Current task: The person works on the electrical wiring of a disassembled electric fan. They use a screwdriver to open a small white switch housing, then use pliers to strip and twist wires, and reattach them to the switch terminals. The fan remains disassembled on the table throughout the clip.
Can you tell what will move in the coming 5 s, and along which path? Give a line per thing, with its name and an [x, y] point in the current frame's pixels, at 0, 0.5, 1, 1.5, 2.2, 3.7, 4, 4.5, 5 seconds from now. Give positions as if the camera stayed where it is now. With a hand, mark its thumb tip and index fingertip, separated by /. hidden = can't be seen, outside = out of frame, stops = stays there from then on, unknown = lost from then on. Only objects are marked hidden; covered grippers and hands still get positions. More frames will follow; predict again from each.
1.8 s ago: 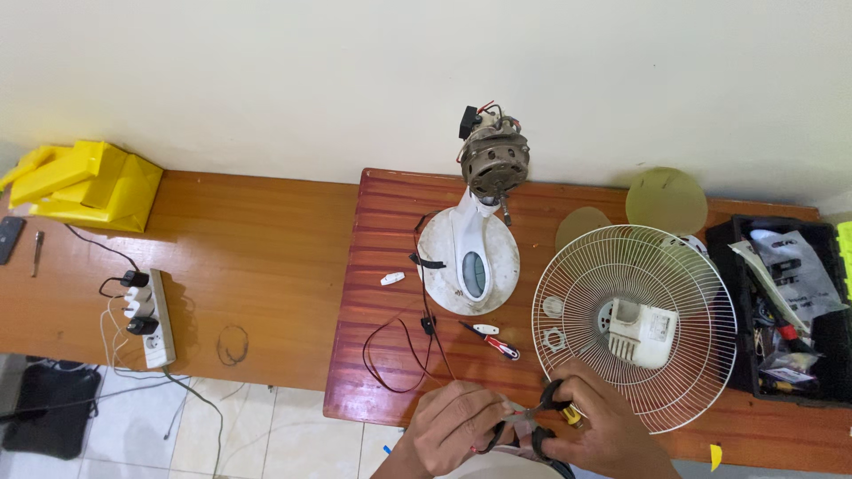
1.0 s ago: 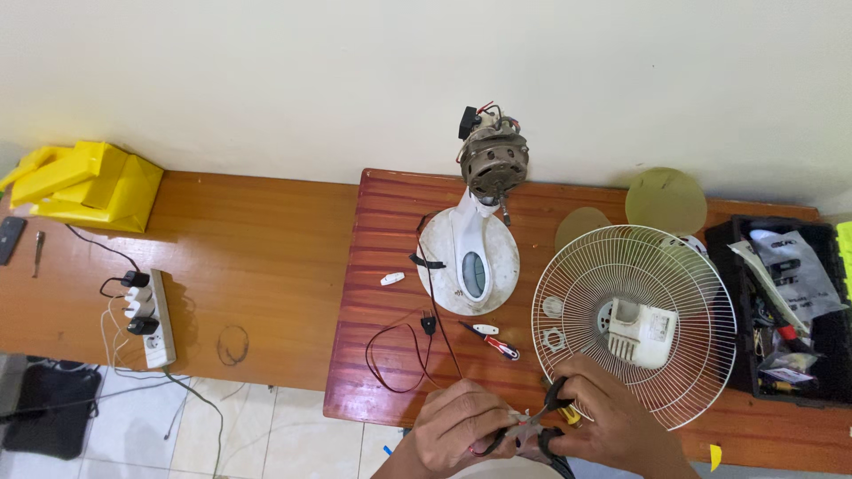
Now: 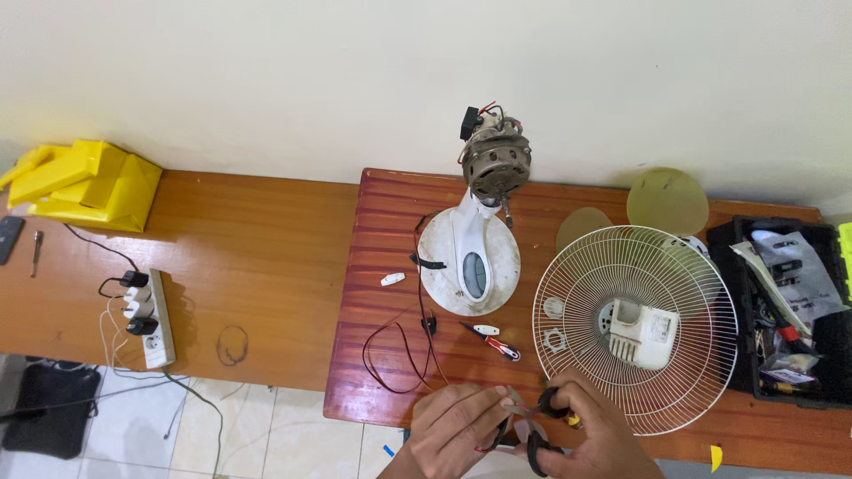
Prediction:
black-handled scissors: [537, 422] [540, 421] [545, 419] [478, 354] hidden hidden hidden hidden hidden
red and black power cord with plug: [495, 434] [495, 435] [495, 438] [483, 407] [488, 378] [514, 342] [515, 341] [510, 354] [507, 350]
left hand: [508, 410]/[503, 398] [505, 420]/[503, 404] [504, 422]/[505, 403] [502, 388]/[500, 375] [503, 386]/[505, 360] [533, 343]/[536, 321] [529, 342]/[537, 317] [529, 351]/[525, 337] [538, 347]/[528, 340]
right hand: [534, 447]/[554, 410] [539, 449]/[555, 406] [537, 442]/[555, 399] [479, 367]/[480, 355] [528, 394]/[518, 365] [547, 338]/[546, 319] [545, 329]/[544, 318] [537, 353]/[539, 340] [542, 347]/[541, 344]

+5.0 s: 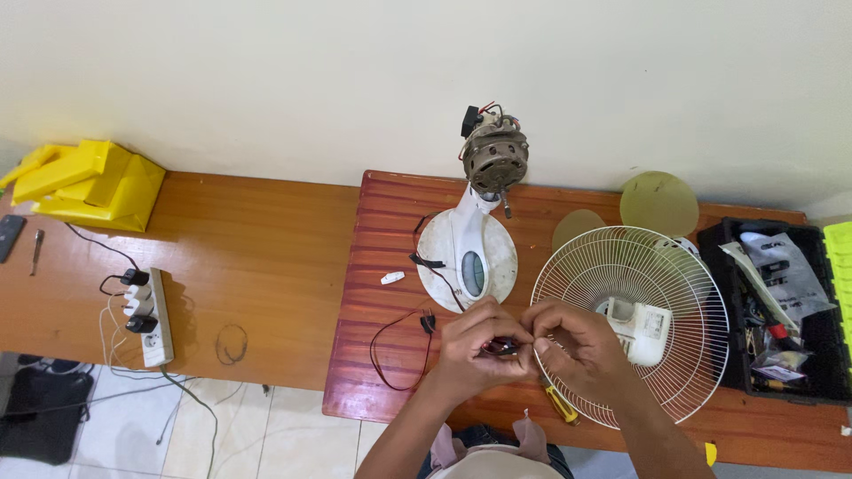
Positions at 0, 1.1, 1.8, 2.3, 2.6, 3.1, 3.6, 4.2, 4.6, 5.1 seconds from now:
red and black power cord with plug: [503, 346] [492, 345] [490, 344] [491, 341] [491, 336] [499, 336] [525, 347] [515, 375] [481, 362] [454, 326]
left hand: [534, 343]/[524, 335] [521, 340]/[516, 325] [518, 342]/[516, 326] [519, 338]/[513, 327] [518, 332]/[512, 321] [529, 331]/[521, 320] [553, 344]/[545, 333] [544, 365]/[536, 356] [516, 353]/[511, 332] [460, 337]/[471, 302]
right hand: [538, 343]/[536, 341] [533, 335]/[525, 329] [535, 331]/[526, 331] [530, 330]/[525, 329] [529, 335]/[523, 323] [535, 330]/[531, 325] [576, 336]/[559, 331] [550, 359]/[550, 348] [529, 345]/[530, 333] [487, 326]/[483, 317]

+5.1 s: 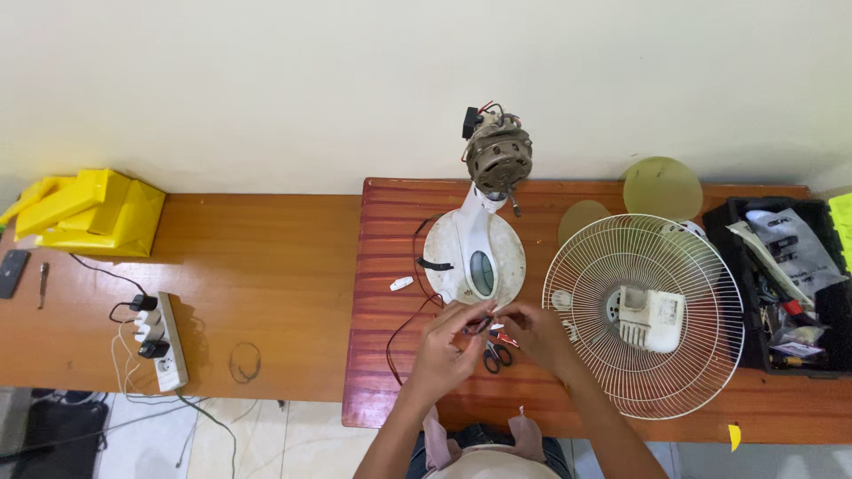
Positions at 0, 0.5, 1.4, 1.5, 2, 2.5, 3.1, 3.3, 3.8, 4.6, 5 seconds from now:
red and black power cord with plug: [477, 323] [500, 353] [499, 350] [500, 352] [494, 366] [523, 353] [525, 364] [524, 369] [528, 363] [528, 361] [533, 355]
left hand: [483, 333]/[491, 297] [509, 361]/[518, 336] [505, 345]/[526, 320] [507, 343]/[522, 315] [504, 335]/[506, 304] [505, 351]/[508, 349] [515, 365]/[507, 359] [517, 370]/[510, 362] [524, 360]/[523, 356] [527, 363]/[527, 357] [523, 362]/[530, 339]
right hand: [503, 322]/[498, 313] [544, 350]/[544, 324] [548, 344]/[542, 313] [541, 356]/[530, 318] [510, 383]/[510, 360] [553, 346]/[537, 332] [546, 353]/[539, 340] [546, 359]/[538, 344] [546, 361]/[539, 347] [538, 365]/[536, 349] [537, 358]/[538, 344]

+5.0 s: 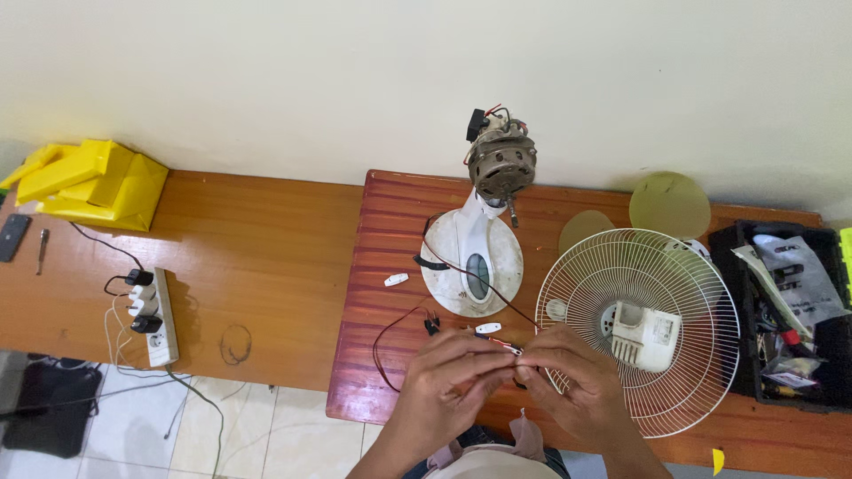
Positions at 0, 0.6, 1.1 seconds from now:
red and black power cord with plug: [514, 370] [510, 376] [506, 386]
left hand: [502, 377]/[510, 354] [499, 383]/[499, 366] [499, 390]/[500, 378]
right hand: [519, 373]/[521, 359] [522, 381]/[509, 363] [513, 393]/[502, 376]

